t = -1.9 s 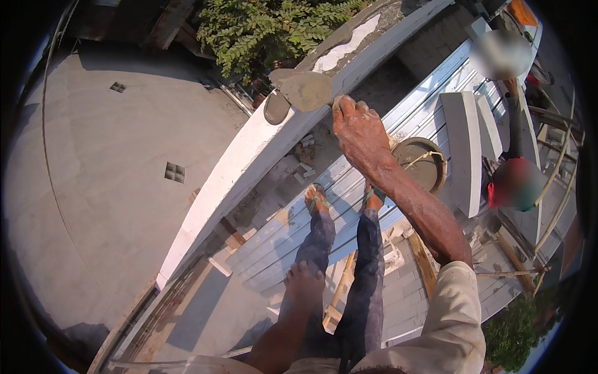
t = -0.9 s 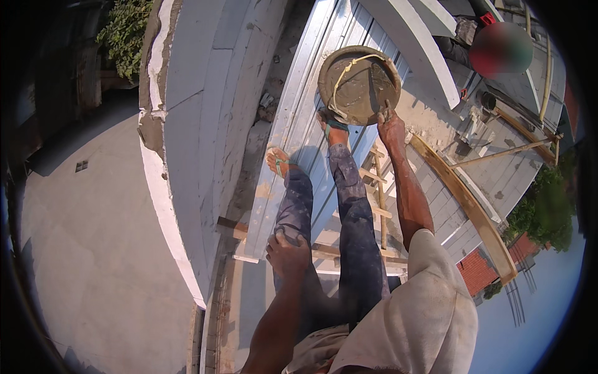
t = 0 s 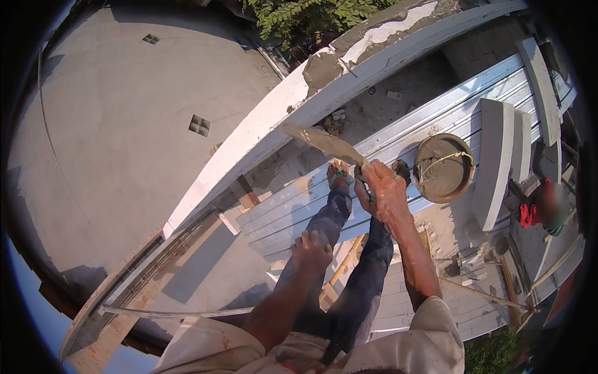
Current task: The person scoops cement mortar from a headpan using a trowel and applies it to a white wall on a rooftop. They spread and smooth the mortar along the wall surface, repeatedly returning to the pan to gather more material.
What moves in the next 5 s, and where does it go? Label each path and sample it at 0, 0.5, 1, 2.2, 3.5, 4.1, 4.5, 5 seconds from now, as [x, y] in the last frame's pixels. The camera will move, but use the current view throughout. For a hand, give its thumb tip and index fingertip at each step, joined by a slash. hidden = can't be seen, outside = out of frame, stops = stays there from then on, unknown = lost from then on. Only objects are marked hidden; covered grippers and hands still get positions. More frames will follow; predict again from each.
steel trowel with wooden handle: [332, 146] [347, 72] [312, 172] [455, 187] hidden [525, 29] [477, 190] [423, 188]
left hand: [327, 246]/[314, 230] [328, 250]/[314, 236] [325, 245]/[311, 231] [330, 237]/[317, 223] [341, 240]/[326, 226] [337, 237]/[322, 224] [340, 234]/[323, 221] [334, 234]/[320, 220]
right hand: [364, 181]/[364, 169] [383, 111]/[380, 83] [329, 200]/[332, 192] [437, 208]/[439, 212] unknown

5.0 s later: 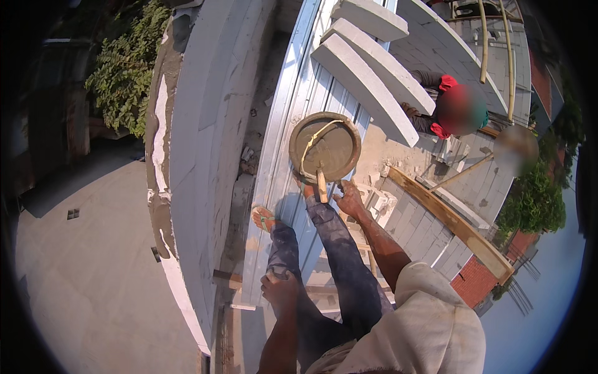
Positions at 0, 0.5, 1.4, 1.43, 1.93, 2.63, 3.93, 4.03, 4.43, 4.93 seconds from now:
long white concrete block: [364, 86] [358, 74] [337, 95] [334, 101] [201, 190] [140, 128] [149, 149] [149, 143] [145, 145] [145, 137]
left hand: [287, 274]/[270, 273] [278, 286]/[257, 278] [280, 281]/[254, 273] [280, 277]/[248, 270] [195, 306]/[139, 298] [164, 253]/[131, 246] [154, 251]/[134, 237] [153, 250]/[133, 235] [155, 248]/[132, 233] [161, 240]/[117, 226]
right hand: [334, 196]/[340, 186] [373, 98]/[387, 79] [377, 116]/[369, 78] [376, 122]/[364, 83] [219, 233]/[154, 235] [144, 165]/[118, 185] [437, 252]/[436, 241] [435, 259]/[436, 247] [407, 261]/[406, 252] [426, 268]/[426, 259]

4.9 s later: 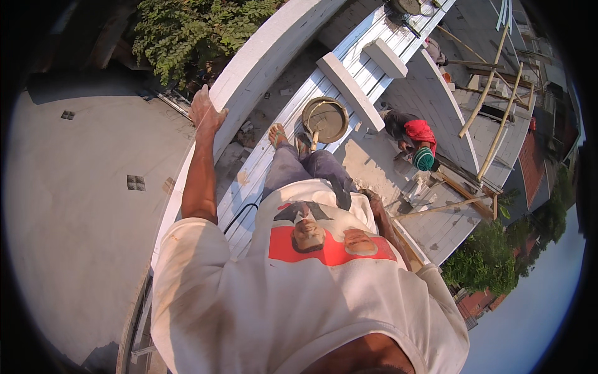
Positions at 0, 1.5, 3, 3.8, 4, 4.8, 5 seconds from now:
claw hammer with wooden handle: hidden outside [308, 42] [169, 141] [202, 128] [184, 138] [163, 102]
left hand: [225, 110]/[205, 86] [269, 123]/[242, 114] [332, 54]/[312, 51] [238, 69]/[225, 62] [238, 67]/[225, 62] [241, 70]/[226, 64] [242, 78]/[226, 69]
right hand: [372, 207]/[372, 203] outside [344, 44]/[322, 27] [174, 126]/[169, 132] [191, 119]/[189, 125] [185, 121]/[177, 123] [182, 100]/[163, 101]

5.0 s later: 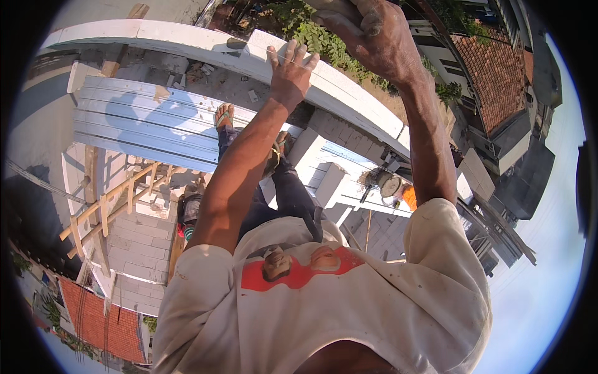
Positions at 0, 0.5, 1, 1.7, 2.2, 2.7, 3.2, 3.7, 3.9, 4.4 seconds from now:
long white concrete block: [322, 82] [326, 86] [331, 87] [331, 89] [336, 91] [342, 93] [353, 97] stops
claw hammer with wooden handle: [332, 7] [358, 175] [391, 145] [379, 139] [374, 136] [425, 211] [458, 182] [459, 185] hidden hidden
left hand: [301, 74]/[312, 55] [311, 90]/[327, 66] [316, 93]/[330, 73] [317, 92]/[332, 75] [312, 91]/[326, 71] [299, 91]/[318, 68] [221, 156]/[212, 130] [230, 182]/[219, 156] [223, 179]/[223, 150] [202, 171]/[205, 144]
right hand: [319, 30]/[320, 2] [353, 192]/[349, 188] [382, 157]/[381, 158] [369, 150]/[371, 153] [364, 151]/[364, 155] [417, 213]/[416, 209] [457, 175]/[455, 177] [316, 215]/[316, 214] [255, 247]/[251, 248] [246, 189]/[244, 188]

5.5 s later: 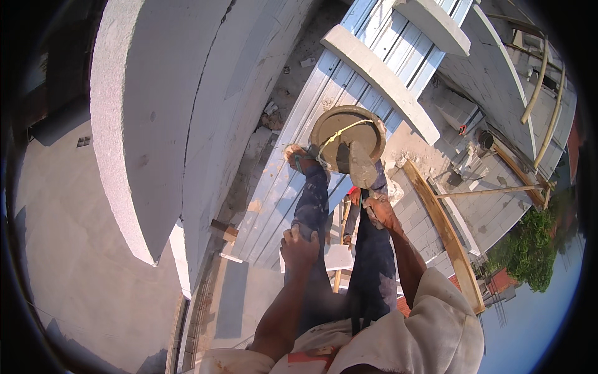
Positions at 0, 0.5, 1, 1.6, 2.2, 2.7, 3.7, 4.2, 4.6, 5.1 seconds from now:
steel trowel with wooden handle: [363, 170] outside hidden hidden hidden outside [358, 160] [282, 14] [214, 37] [360, 168]
right hand: [364, 201]/[365, 205] [400, 107]/[399, 77] unknown

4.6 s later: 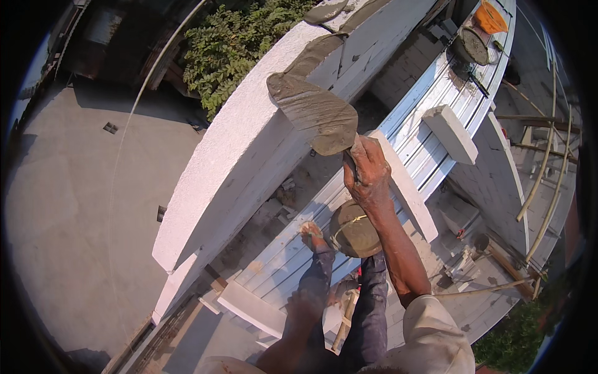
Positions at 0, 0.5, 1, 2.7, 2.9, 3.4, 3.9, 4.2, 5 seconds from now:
steel trowel with wooden handle: [322, 120] [369, 252] [364, 241] [362, 237] [364, 249] [317, 189] [341, 46] [241, 218] [357, 244]
right hand: [349, 158]/[348, 138] [370, 273]/[375, 270] [368, 254]/[371, 254] [361, 250]/[366, 248] [370, 266]/[373, 267] [366, 220]/[359, 198] [353, 113]/[341, 86] [301, 244]/[304, 228] [359, 249]/[365, 247]

